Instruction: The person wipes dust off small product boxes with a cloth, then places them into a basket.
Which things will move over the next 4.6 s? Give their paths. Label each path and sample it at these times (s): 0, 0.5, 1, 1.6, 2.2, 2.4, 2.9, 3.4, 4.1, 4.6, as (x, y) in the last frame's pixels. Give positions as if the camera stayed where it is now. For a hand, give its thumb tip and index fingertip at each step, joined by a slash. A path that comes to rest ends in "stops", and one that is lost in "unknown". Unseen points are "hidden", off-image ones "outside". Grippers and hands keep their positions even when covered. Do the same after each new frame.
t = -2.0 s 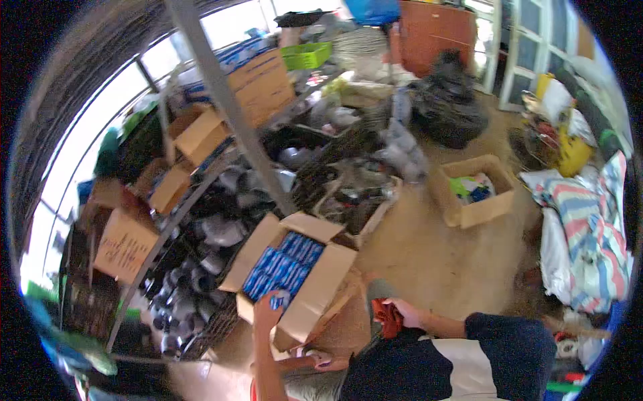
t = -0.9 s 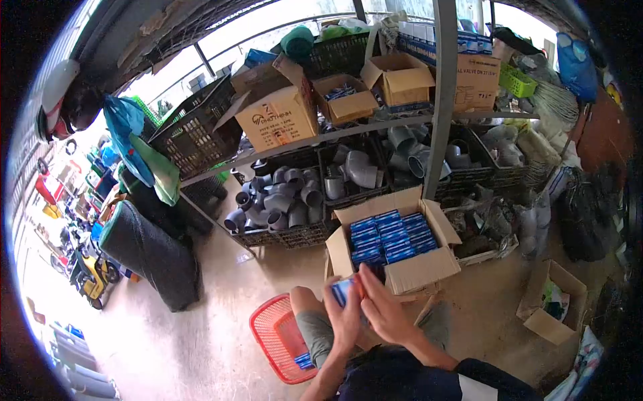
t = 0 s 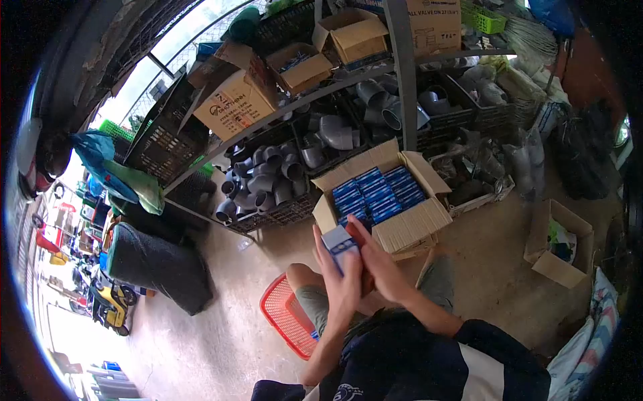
red-orange cloth: (364, 269) (356, 269) (366, 272) (350, 259) (369, 261) (368, 273) (346, 270) (362, 279) (382, 258) (354, 274)
small blue product box: (342, 248) (339, 261) (348, 256) (328, 251) (345, 265) (342, 262) (330, 266) (342, 273) (322, 263) (333, 283)
left hand: (352, 251)/(315, 230) (332, 261)/(318, 232) (330, 251)/(336, 230) (309, 244)/(328, 240) (346, 255)/(337, 244) (317, 253)/(329, 230) (324, 265)/(335, 259) (322, 273)/(334, 254) (287, 262)/(317, 243) (297, 279)/(325, 263)
right hand: (360, 249)/(352, 222) (352, 248)/(345, 222) (372, 228)/(356, 206) (352, 256)/(347, 220) (366, 232)/(354, 205) (365, 247)/(345, 232) (346, 268)/(338, 234) (356, 259)/(350, 235) (409, 239)/(387, 208) (349, 266)/(339, 237)

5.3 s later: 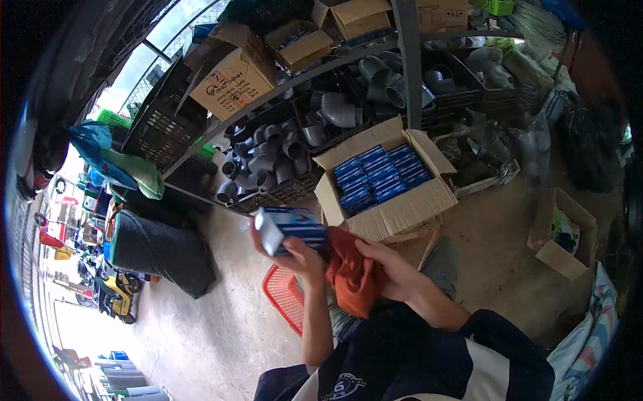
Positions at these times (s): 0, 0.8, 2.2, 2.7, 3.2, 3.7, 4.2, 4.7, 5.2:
red-orange cloth: (352, 273) (308, 267) (428, 269) (437, 268) (423, 266) (414, 267) (429, 258) (349, 254) (325, 259)
small blue product box: (289, 233) (317, 297) (330, 299) (327, 297) hidden hidden hidden hidden hidden
small blue product box: hidden hidden hidden hidden (389, 196) (365, 196) (360, 194) (334, 253) (308, 259)
left hand: (290, 244)/(250, 223) (342, 305)/(294, 268) (335, 295)/(329, 286) (334, 289)/(325, 283) (298, 283)/(296, 278) (362, 207)/(361, 186) (357, 194)/(348, 179) (323, 244)/(328, 233) (303, 250)/(311, 245)
right hand: (359, 240)/(339, 239) (310, 265)/(305, 254) (420, 253)/(426, 263) (435, 249)/(431, 260) (434, 253)/(421, 246) (426, 251)/(408, 250) (445, 244)/(425, 239) (356, 264)/(349, 236) (331, 276)/(325, 246)

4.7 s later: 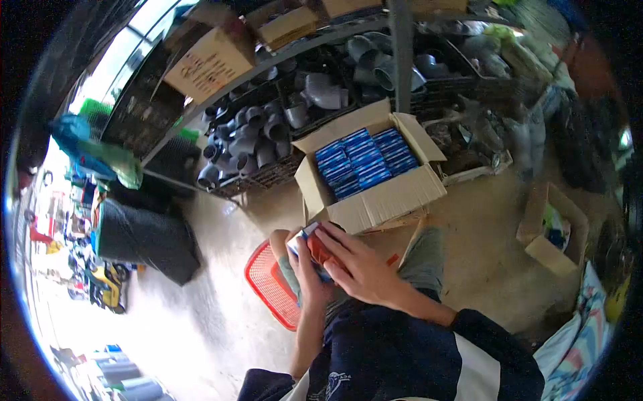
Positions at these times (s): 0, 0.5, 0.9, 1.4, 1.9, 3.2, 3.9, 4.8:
red-orange cloth: (323, 251) (296, 257) (306, 266) (332, 253) (316, 252) (342, 258) (357, 272) (367, 256)
small blue product box: (307, 249) (279, 255) (282, 259) (312, 258) (297, 255) (326, 272) (335, 270) (338, 269)
left hand: (296, 238)/(302, 225) (273, 245)/(283, 239) (270, 248)/(270, 243) (297, 250)/(290, 223) (285, 258)/(286, 235) (309, 261)/(309, 241) (335, 258)/(318, 225) (312, 262)/(321, 230)
right hand: (331, 262)/(324, 230) (303, 275)/(296, 242) (313, 282)/(307, 249) (332, 259)/(322, 226) (317, 268)/(312, 235) (344, 254)/(334, 223) (359, 268)/(345, 236) (366, 233)/(358, 211)

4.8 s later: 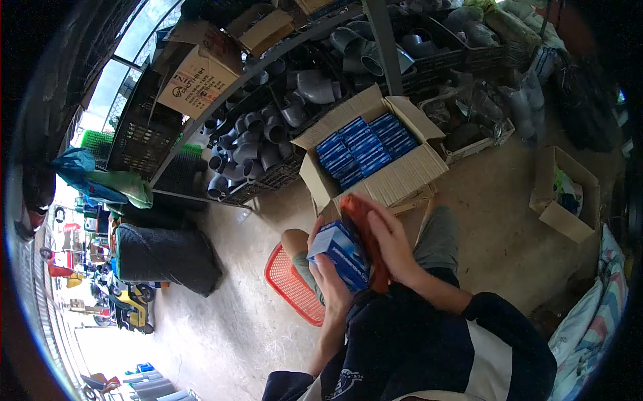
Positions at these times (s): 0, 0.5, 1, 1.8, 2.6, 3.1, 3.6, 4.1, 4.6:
red-orange cloth: (370, 241) (362, 269) (373, 255) (360, 249) (391, 233) (318, 282) (333, 265) (374, 264) (401, 260)
small blue product box: (340, 256) (336, 257) (340, 251) (323, 235) (315, 244) (339, 297) (280, 302) (311, 286) (320, 289)
left hand: (313, 251)/(321, 221) (339, 263)/(320, 228) (300, 249)/(313, 218) (313, 235)/(312, 222) (313, 253)/(318, 231) (343, 295)/(341, 278) (273, 306)/(274, 299) (313, 285)/(307, 280) (326, 288)/(322, 281)
right hand: (365, 218)/(356, 197) (354, 245)/(340, 216) (372, 225)/(353, 210) (364, 241)/(356, 209) (402, 214)/(382, 202) (327, 290)/(306, 277) (326, 260)/(329, 254) (368, 260)/(374, 258) (395, 256)/(402, 257)

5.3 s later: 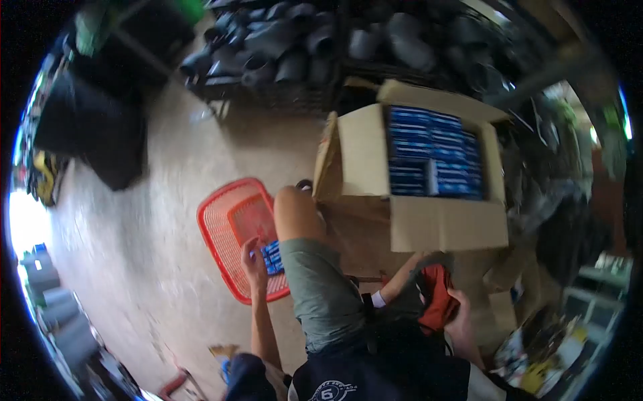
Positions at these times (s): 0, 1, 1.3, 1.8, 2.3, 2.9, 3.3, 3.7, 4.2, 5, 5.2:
red-orange cloth: (436, 298) (440, 324) (447, 327) (446, 314) (462, 310) (449, 317) (454, 308) (455, 308) (455, 297) (416, 288) (420, 291)
left hand: (257, 247)/(257, 240) (433, 344)/(433, 316) (429, 352)/(433, 329) (411, 312)/(412, 304) (457, 337)/(455, 294) (407, 312)/(422, 298) (410, 302)/(419, 292) (404, 307)/(409, 305) (396, 307)/(394, 301) (377, 269)/(383, 270) (386, 295)/(382, 287)
right hand: (451, 288)/(435, 276) (467, 305)/(445, 287) (476, 313)/(461, 292) (484, 305)/(471, 303) (469, 326)/(472, 308) (470, 314)/(477, 299) (477, 309)/(478, 299) (489, 303)/(492, 286) (495, 294)/(492, 287) (473, 269)/(452, 260) (473, 274)/(455, 267)

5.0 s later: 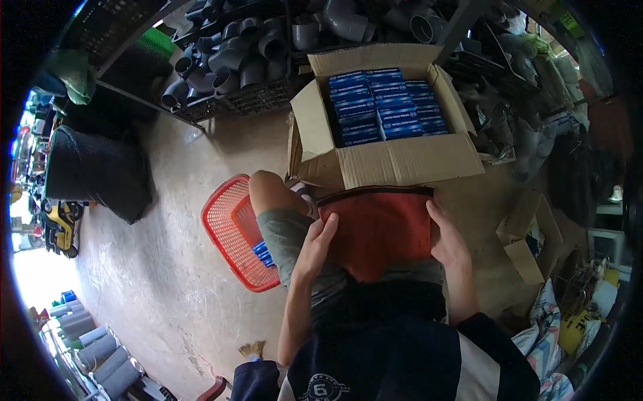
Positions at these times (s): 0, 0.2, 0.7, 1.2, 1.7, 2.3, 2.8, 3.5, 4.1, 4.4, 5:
red-orange cloth: (378, 229) (377, 228) (395, 216) (422, 235) (410, 226) (381, 232) (407, 246) (438, 244) (462, 256) (469, 256) (346, 247)
small blue product box: (402, 131) (402, 131) (402, 131) (402, 131) (402, 131) (402, 131) (402, 131) (402, 131) (403, 128) (378, 120) (319, 265)
left hand: (332, 215)/(343, 218) (339, 235)/(338, 230) (408, 243)/(398, 209) (410, 249)/(399, 211) (403, 223)/(396, 202) (363, 258)/(358, 229) (397, 259)/(376, 208) (419, 205)/(421, 174) (388, 135)/(423, 123) (369, 131)/(386, 99) (299, 245)/(297, 214)
right hand: (435, 198)/(415, 197) (434, 203)/(416, 201) (408, 244)/(392, 210) (452, 222)/(422, 223) (438, 228)/(419, 208) (400, 254)/(398, 223) (428, 230)/(413, 216) (449, 245)/(436, 234) (468, 258)/(463, 255) (478, 256)/(470, 248) (360, 280)/(352, 221)

